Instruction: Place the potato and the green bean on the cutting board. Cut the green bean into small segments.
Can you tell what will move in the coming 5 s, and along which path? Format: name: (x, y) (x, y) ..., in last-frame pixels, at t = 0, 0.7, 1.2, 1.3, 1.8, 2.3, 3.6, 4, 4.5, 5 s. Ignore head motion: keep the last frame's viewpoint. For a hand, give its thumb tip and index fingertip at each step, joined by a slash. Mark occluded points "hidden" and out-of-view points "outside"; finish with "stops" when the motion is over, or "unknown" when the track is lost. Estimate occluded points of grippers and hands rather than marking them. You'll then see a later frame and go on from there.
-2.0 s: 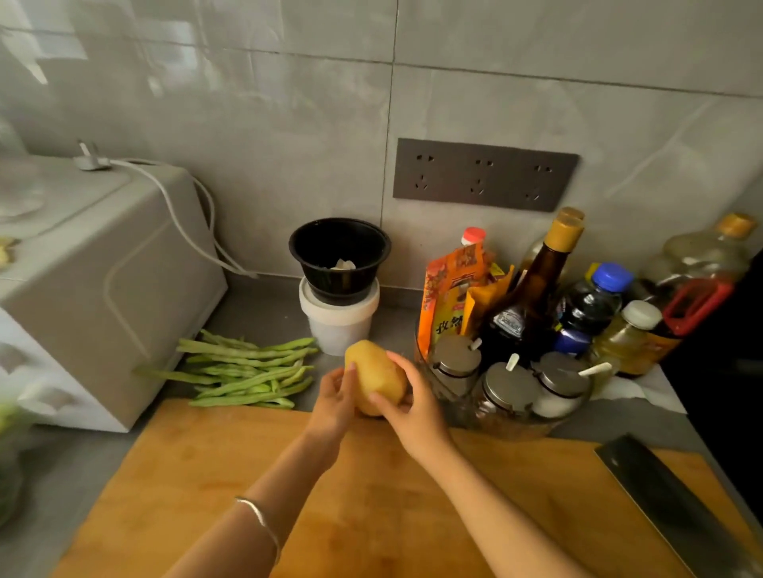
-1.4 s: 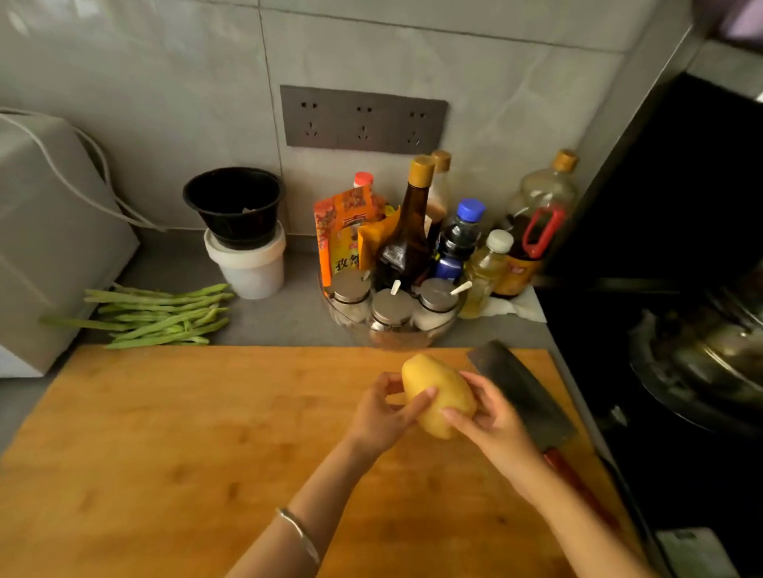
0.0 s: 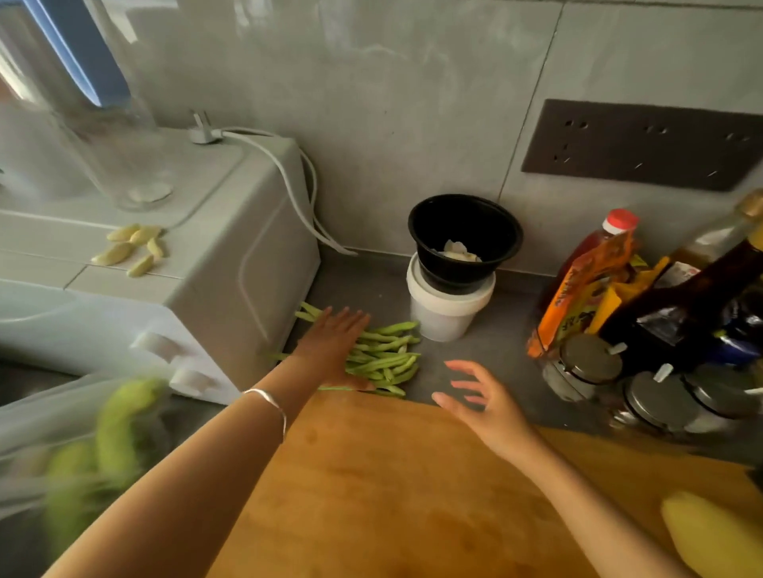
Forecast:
red-handled cleaver: (757, 477) (757, 477) (757, 477) (757, 477) (757, 477) (757, 477) (757, 477) (757, 477) outside outside
large bunch of green beans: (361, 353) (391, 334) (487, 480) (481, 489) (470, 501) (470, 501) (468, 521) (493, 533) (482, 518) (482, 518)
handful of green beans: hidden (373, 384) (373, 384) (373, 384) (373, 384) (355, 372) (473, 488) hidden hidden hidden
left hand: (371, 386)/(369, 310) (415, 361)/(403, 334) (507, 519)/(496, 470) (509, 531)/(498, 468) (433, 439)/(411, 386) (339, 374)/(340, 366) outside/(472, 491) outside/(494, 506) outside outside
right hand: (432, 396)/(442, 366) (463, 370)/(465, 343) (544, 492)/(541, 457) (538, 517)/(541, 479) (480, 473)/(482, 426) (356, 386)/(377, 354) (492, 565)/(478, 491) outside/(566, 513) outside outside

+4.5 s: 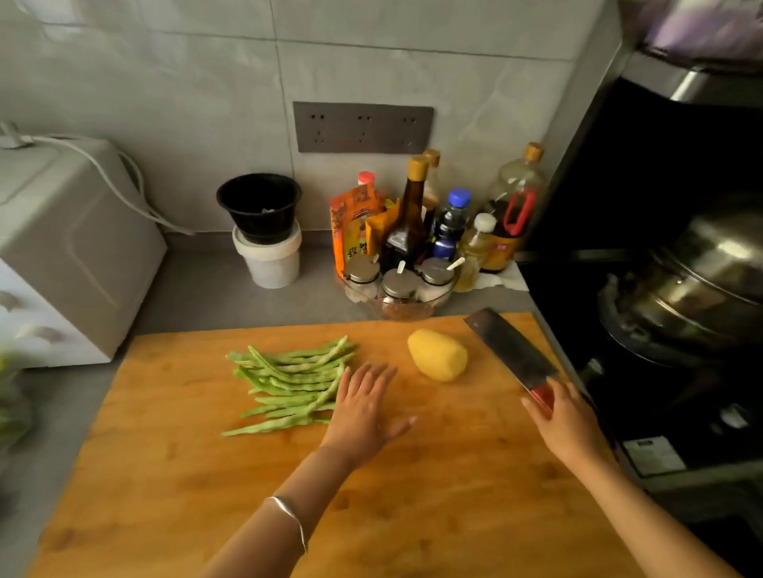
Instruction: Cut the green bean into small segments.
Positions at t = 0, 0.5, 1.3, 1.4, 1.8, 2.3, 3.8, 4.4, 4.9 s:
red-handled cleaver: (520, 359) (527, 356) (428, 405) (432, 415) (516, 464) (573, 519) (554, 508) (564, 498) (546, 511)
small bundle of green beans: hidden hidden (322, 422) (324, 424) (396, 459) (433, 490) (415, 490) (406, 458) (411, 490)
left hand: (418, 417)/(396, 363) (411, 423)/(380, 386) (315, 449)/(321, 417) (316, 445)/(324, 414) (421, 465)/(436, 430) (464, 482)/(446, 457) (448, 489)/(446, 463) (431, 461)/(445, 439) (453, 506)/(443, 453)
right hand: (523, 397)/(545, 382) (536, 397)/(548, 395) (445, 444)/(446, 453) (448, 460)/(450, 474) (541, 519)/(537, 553) (582, 554)/outside (558, 533)/(557, 563) (565, 524)/(564, 555) (553, 538)/(553, 574)

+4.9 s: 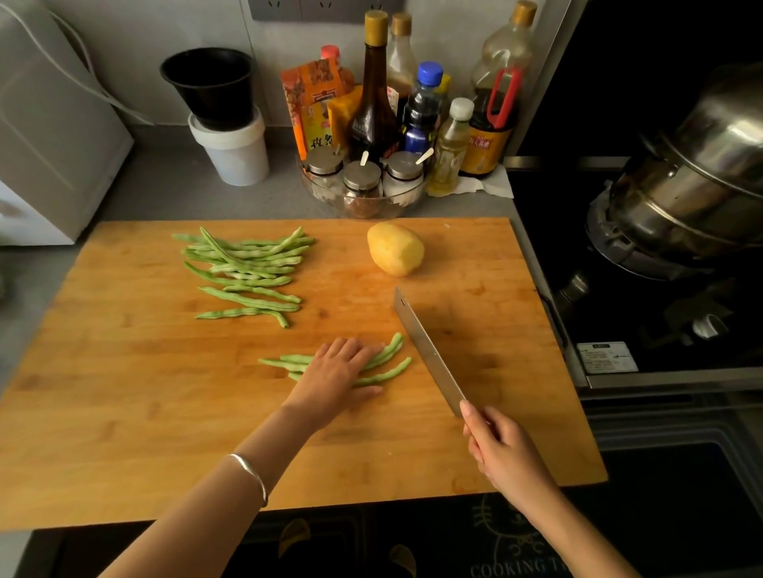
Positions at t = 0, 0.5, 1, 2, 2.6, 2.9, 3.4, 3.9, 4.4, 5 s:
red-handled cleaver: (435, 364) (419, 361) (418, 366) (395, 348) (393, 357) (393, 343) (377, 350) (418, 342) (388, 341) (380, 340)
small bundle of green beans: (346, 367) (341, 370) (341, 372) (341, 374) (337, 374) (335, 376) (332, 375) (345, 352) (342, 352) (338, 352)
left hand: (383, 382)/(383, 338) (379, 384)/(387, 342) (383, 379)/(378, 349) (382, 381)/(377, 360) (378, 385)/(371, 364) (380, 390)/(369, 360) (370, 387)/(360, 370) (382, 364)/(374, 345) (375, 363)/(369, 346) (365, 365)/(360, 346)
right hand: (460, 403)/(462, 438) (446, 400)/(448, 434) (446, 402)/(450, 436) (423, 376)/(437, 422) (421, 391)/(433, 439) (417, 376)/(428, 423) (398, 383)/(405, 433) (439, 373)/(445, 420) (408, 381)/(412, 428) (401, 380)/(407, 428)

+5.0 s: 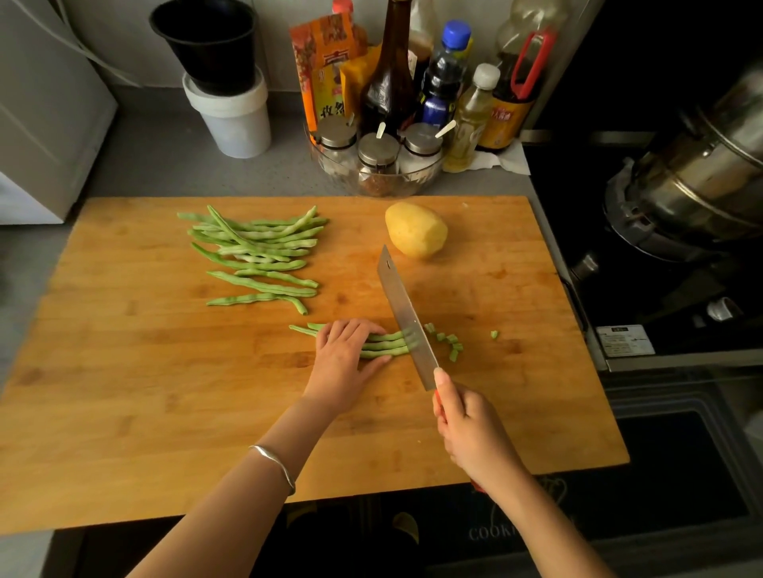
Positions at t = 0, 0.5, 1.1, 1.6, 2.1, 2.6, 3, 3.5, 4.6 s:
red-handled cleaver: (411, 329) (397, 316) (446, 312) (421, 324) (404, 338) (426, 331) (407, 325) (391, 314) (393, 316)
left hand: (389, 353)/(382, 332) (388, 354)/(383, 335) (400, 307)/(390, 282) (384, 354)/(375, 318) (377, 355)/(373, 332) (383, 349)/(376, 328) (379, 347)/(375, 321) (379, 346)/(376, 328) (373, 349)/(365, 325)
right hand: (435, 370)/(441, 419) (416, 349)/(417, 395) (467, 355)/(468, 404) (444, 369)/(444, 418) (422, 381)/(424, 430) (443, 370)/(442, 419) (427, 367)/(429, 416) (406, 342)/(409, 395) (409, 350)/(411, 401)

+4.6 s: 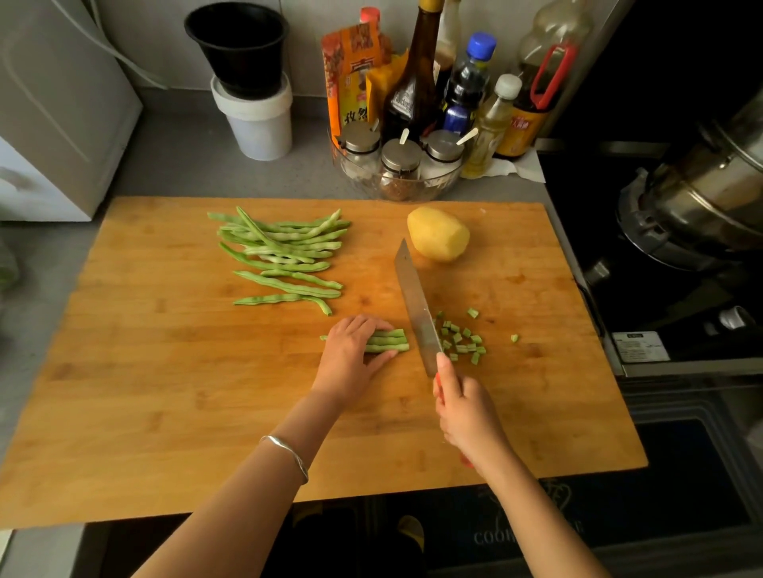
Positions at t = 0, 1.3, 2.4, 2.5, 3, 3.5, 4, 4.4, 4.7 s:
red-handled cleaver: (421, 318) (421, 317) (405, 324) (402, 327) (421, 319) (393, 328) (414, 323) (404, 320) (394, 322)
left hand: (396, 349)/(389, 326) (398, 343)/(387, 314) (383, 347)/(377, 325) (383, 348)/(377, 327) (387, 349)/(376, 321) (375, 348)/(368, 327) (381, 346)/(372, 329) (381, 345)/(375, 320) (378, 342)/(374, 330)
right hand: (437, 351)/(438, 401) (441, 356)/(442, 403) (423, 362)/(425, 410) (420, 365)/(422, 413) (436, 357)/(437, 405) (411, 367)/(413, 417) (431, 361)/(431, 409) (423, 362)/(425, 409) (413, 360)/(415, 405)

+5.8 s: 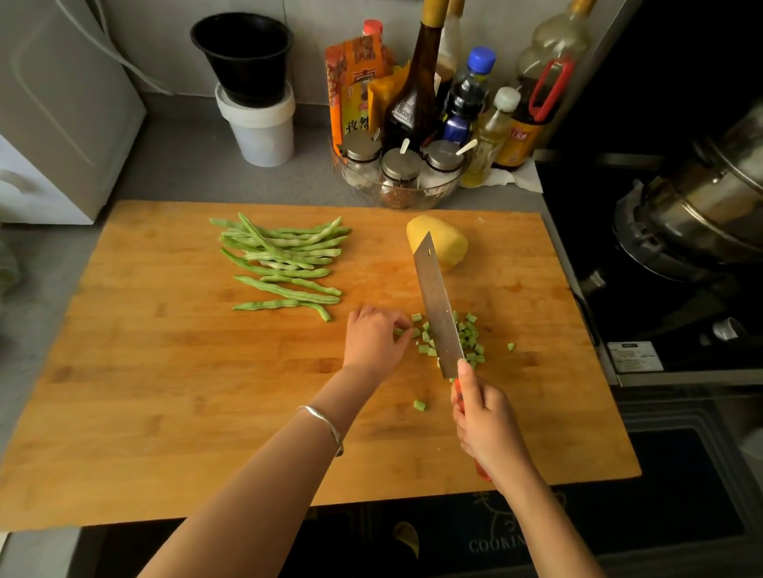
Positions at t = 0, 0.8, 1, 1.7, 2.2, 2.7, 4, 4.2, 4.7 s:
red-handled cleaver: (441, 317) (390, 378) (407, 379) (422, 339) (411, 334) (400, 338) (481, 321) (485, 335) (460, 369)
small bundle of green beans: (397, 333) (336, 362) (356, 364) (398, 348) (397, 349) (389, 351) (451, 342) (451, 342) (455, 323)
left hand: (410, 322)/(408, 318) (330, 369)/(325, 361) (350, 370)/(344, 364) (384, 356)/(383, 349) (386, 356)/(385, 348) (378, 358)/(377, 352) (436, 352)/(436, 342) (435, 340)/(430, 321) (491, 385)/(478, 342)
right hand: (457, 362)/(458, 408) (411, 417)/(411, 468) (433, 416)/(436, 465) (446, 379)/(446, 427) (432, 361)/(434, 409) (420, 371)/(422, 422) (503, 365)/(504, 411) (512, 382)/(514, 411) (488, 414)/(504, 401)

